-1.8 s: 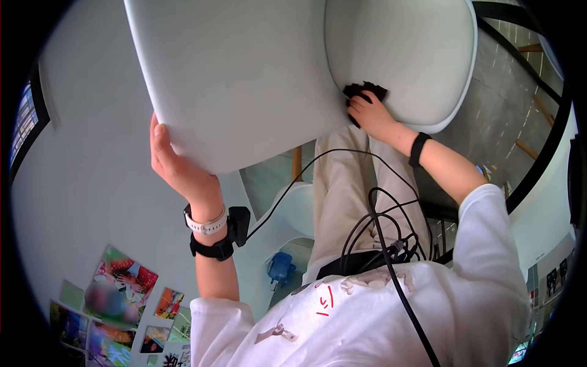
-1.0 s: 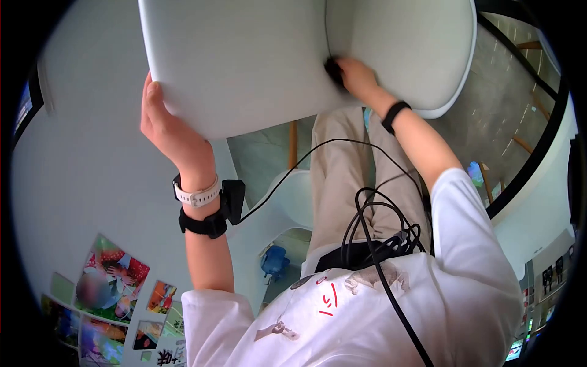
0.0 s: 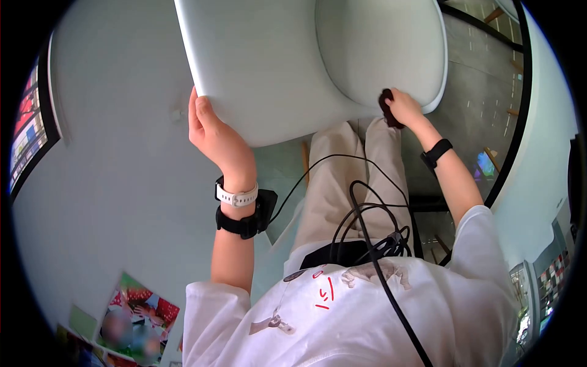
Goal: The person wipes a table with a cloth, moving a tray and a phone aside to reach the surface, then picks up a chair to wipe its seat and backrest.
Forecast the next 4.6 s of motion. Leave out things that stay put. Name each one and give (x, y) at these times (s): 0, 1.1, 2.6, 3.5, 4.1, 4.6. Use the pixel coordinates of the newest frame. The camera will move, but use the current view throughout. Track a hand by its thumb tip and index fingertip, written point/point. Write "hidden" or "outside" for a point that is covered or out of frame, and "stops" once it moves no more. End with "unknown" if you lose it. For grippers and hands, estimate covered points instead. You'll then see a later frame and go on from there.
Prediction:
dark brown cloth: (389, 108) (283, 115) (278, 119) (363, 112) (395, 121) (340, 126)
left hand: (197, 97)/(205, 79) (201, 93)/(218, 76) (211, 99)/(227, 87) (207, 104)/(218, 84) (438, 288)/(432, 278) (313, 178)/(300, 154)
right hand: (381, 99)/(386, 93) (265, 144)/(259, 141) (262, 138)/(251, 119) (361, 122)/(356, 105) (403, 128)/(397, 113) (334, 135)/(337, 124)

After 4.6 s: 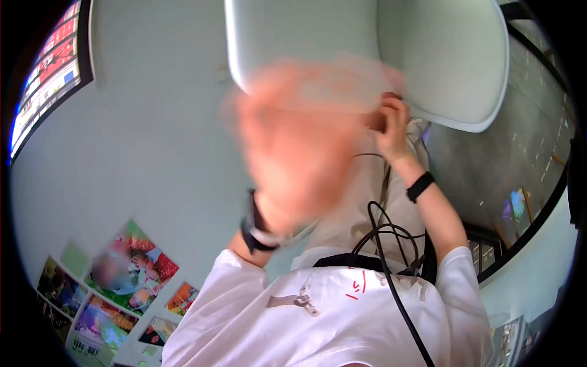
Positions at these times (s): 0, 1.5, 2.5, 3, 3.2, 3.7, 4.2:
dark brown cloth: (382, 112) outside outside outside outside outside (544, 99)
left hand: (333, 136)/(318, 93) (179, 72)/(243, 45) outside outside outside outside outside

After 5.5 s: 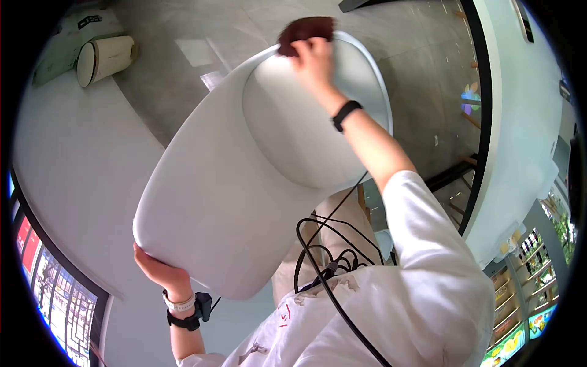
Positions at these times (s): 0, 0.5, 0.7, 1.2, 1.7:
dark brown cloth: (305, 34) (385, 103) (358, 111) (365, 66) (192, 267)
left hand: (135, 246)/(147, 225) (135, 244)/(147, 225) (135, 246)/(145, 227) (134, 245)/(146, 227) (123, 259)/(140, 235)
right hand: (293, 57)/(297, 47) (379, 109)/(388, 101) (341, 122)/(347, 112) (367, 76)/(372, 72) (202, 269)/(194, 273)

